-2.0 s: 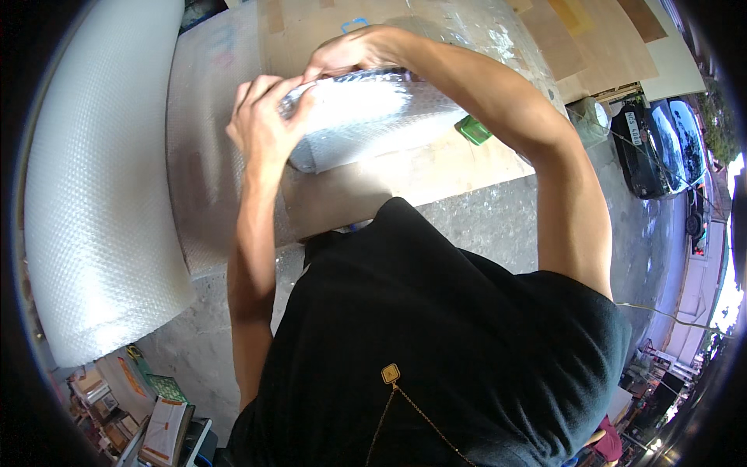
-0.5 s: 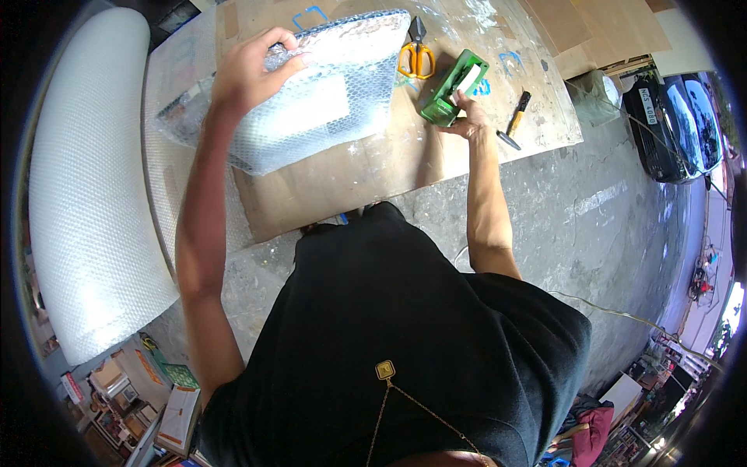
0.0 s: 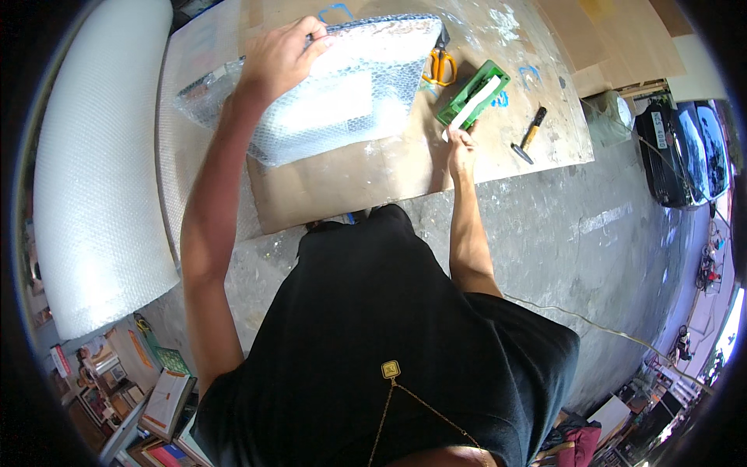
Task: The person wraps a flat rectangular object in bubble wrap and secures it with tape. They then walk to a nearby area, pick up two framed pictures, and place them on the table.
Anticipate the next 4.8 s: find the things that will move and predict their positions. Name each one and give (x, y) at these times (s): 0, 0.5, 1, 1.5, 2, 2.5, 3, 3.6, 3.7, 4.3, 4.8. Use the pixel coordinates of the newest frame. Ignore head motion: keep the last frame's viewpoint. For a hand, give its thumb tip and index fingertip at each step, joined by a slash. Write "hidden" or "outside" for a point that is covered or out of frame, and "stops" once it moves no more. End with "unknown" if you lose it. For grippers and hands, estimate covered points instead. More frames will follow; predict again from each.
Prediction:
bubble-wrapped flat frame: (327, 96) (318, 102) (310, 106) (317, 105) (320, 107) (312, 101) (322, 98) (236, 72) (251, 74) (291, 103) (308, 113)
left hand: (325, 42)/(313, 38) (330, 47)/(317, 40) (337, 58)/(329, 36) (352, 36)/(343, 29) (349, 24)/(337, 16) (339, 26)/(334, 25) (368, 71)/(340, 25) (148, 118)/(153, 99) (175, 144)/(183, 128) (310, 147)/(285, 117) (361, 93)/(352, 29)
right hand: (452, 127)/(448, 127) (384, 81)/(387, 67) (356, 55)/(361, 40) (354, 56)/(366, 34) (350, 53)/(364, 31) (346, 48)/(352, 28) (431, 63)/(447, 57) (329, 83)/(349, 36) (327, 78)/(346, 23) (327, 97)/(295, 47) (394, 70)/(398, 66)

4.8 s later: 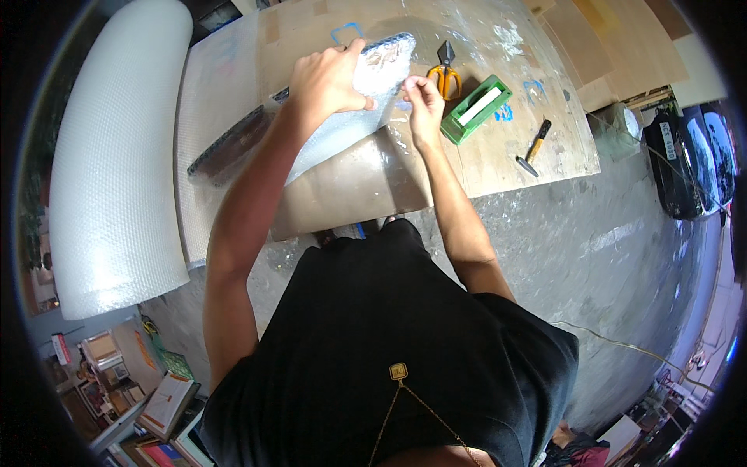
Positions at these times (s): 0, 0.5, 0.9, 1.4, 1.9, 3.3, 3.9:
bubble-wrapped flat frame: (321, 123) (320, 115) (320, 111) (318, 106) (310, 101) (343, 109) (336, 107)
left hand: (369, 104)/(360, 45) (380, 68)/(370, 50) (374, 53)/(370, 49) (363, 37)/(356, 36) (358, 31)/(354, 29) (347, 32)/(341, 31) (342, 28)/(336, 25)
right hand: (401, 84)/(404, 81) (391, 85)/(394, 77) (480, 95)/(485, 98) (474, 113)/(468, 112) (450, 144)/(455, 143) (352, 54)/(365, 2) (346, 62)/(352, 32)

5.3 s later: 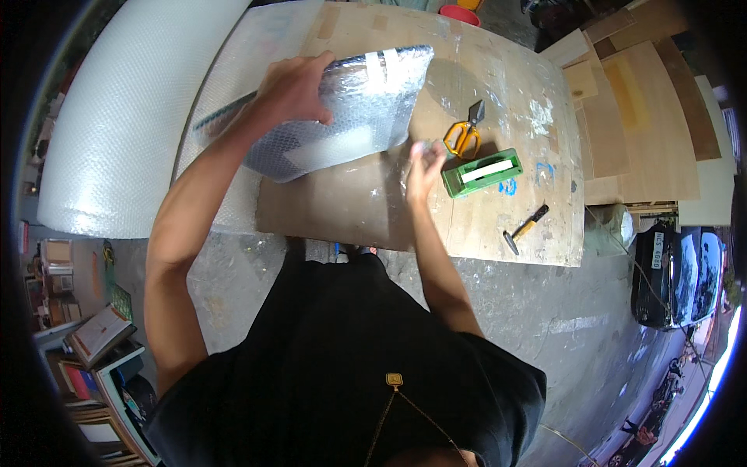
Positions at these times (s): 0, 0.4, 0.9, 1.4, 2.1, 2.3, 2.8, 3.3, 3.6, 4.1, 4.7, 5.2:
bubble-wrapped flat frame: (333, 117) (219, 181) (163, 310) (186, 371) (163, 389) (139, 360) (112, 307) (85, 307) (90, 334) (102, 347) (76, 262) (66, 228)
left hand: (322, 117)/(328, 59) (156, 244)/(143, 204) (171, 377)/(179, 350) (226, 396)/(203, 377) (206, 401)/(198, 397) (175, 396)/(181, 383) (125, 337)/(140, 340) (105, 322)/(106, 313) (112, 350)/(121, 347) (122, 375)/(125, 395) (80, 301)/(78, 303) (62, 255)/(60, 255)
right hand: (410, 147)/(438, 142) (302, 205)/(303, 161) (160, 292)/(158, 271) (162, 365)/(157, 373) (126, 361)/(120, 371) (111, 347)/(116, 343) (88, 309)/(94, 317) (63, 318)/(73, 331) (63, 336)/(74, 352) (92, 332)/(90, 338) (74, 238)/(72, 237) (71, 207)/(73, 205)

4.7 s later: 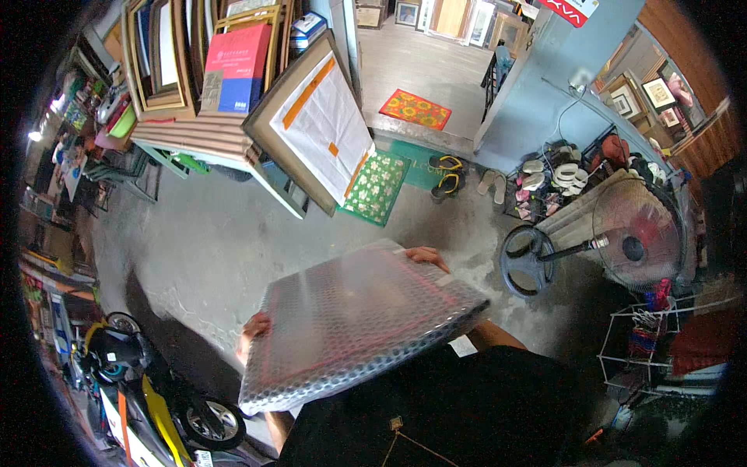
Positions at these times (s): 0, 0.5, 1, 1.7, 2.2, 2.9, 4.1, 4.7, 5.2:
bubble-wrapped flat frame: (356, 325) (416, 210) (440, 122) (432, 51) (414, 15) (414, 33) (412, 37) (423, 29) (423, 29)
left hand: (271, 329)/(262, 326) (364, 144)/(362, 127) (401, 32)/(406, 20) outside outside (373, 17)/(370, 19) outside/(377, 3) (350, 20)/(348, 25) (300, 36)/(289, 35)
right hand: (410, 274)/(412, 257) (465, 163)/(465, 160) (459, 77)/(459, 78) (455, 14)/(458, 8) outside (407, 6)/(415, 8) (408, 8)/(410, 14) (379, 10)/(382, 12) (320, 17)/(319, 19)

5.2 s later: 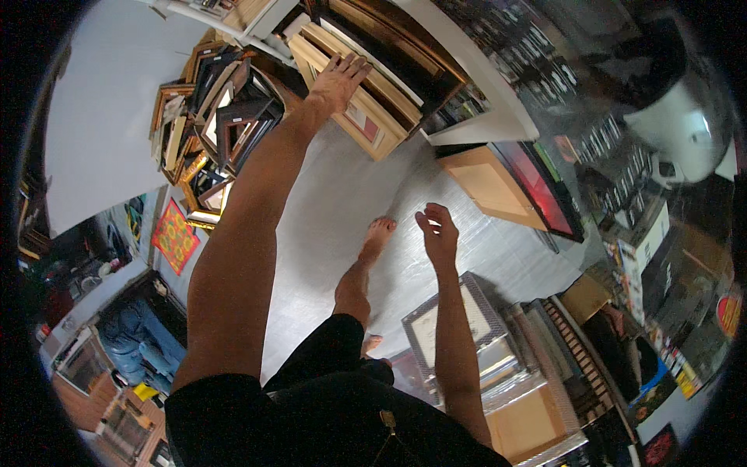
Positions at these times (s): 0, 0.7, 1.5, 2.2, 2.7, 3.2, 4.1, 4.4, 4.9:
cream-framed picture with red mat: (353, 111) (333, 108) (335, 187) (206, 388) (189, 368) (165, 338) (106, 278) (99, 278) (102, 268)
cream wooden picture frame: (362, 84) (347, 93) (355, 174) (190, 387) (172, 372) (154, 351) (102, 297) (95, 297) (94, 279)
left hand: (342, 104)/(369, 66) (314, 116)/(356, 87) (320, 196)/(358, 173) (201, 391)/(188, 379) (191, 386)/(182, 384) (166, 361)/(167, 366) (103, 294)/(109, 305) (95, 292)/(101, 303) (97, 281)/(99, 292)
right hand: (418, 215)/(427, 207) (425, 294)/(436, 287) (416, 334)/(425, 329) (396, 359)/(406, 353) (263, 327)/(275, 320) (180, 224)/(187, 223) (79, 204)/(84, 199) (81, 205)/(86, 199) (92, 178)/(94, 178)

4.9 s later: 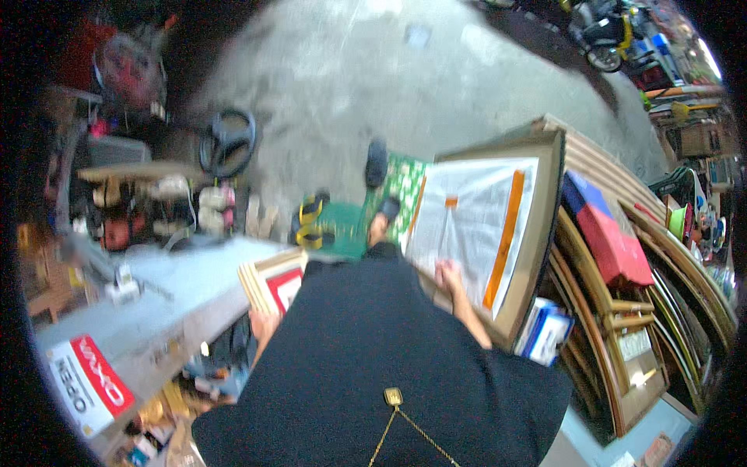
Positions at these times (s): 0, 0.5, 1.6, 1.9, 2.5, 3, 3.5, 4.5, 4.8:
cream-framed picture with red mat: (284, 287) (305, 202) (301, 132) (310, 81) outside outside outside outside outside
cream wooden picture frame: (251, 283) (268, 194) hidden hidden outside outside hidden outside outside
left hand: (275, 311)/(254, 313) (282, 234)/(258, 227) (299, 134)/(278, 128) (309, 89)/(287, 86) outside outside unknown
right hand: (436, 262)/(436, 264) (454, 239)/(454, 241) (450, 134)/(453, 140) (449, 76)/(452, 82) outside outside unknown

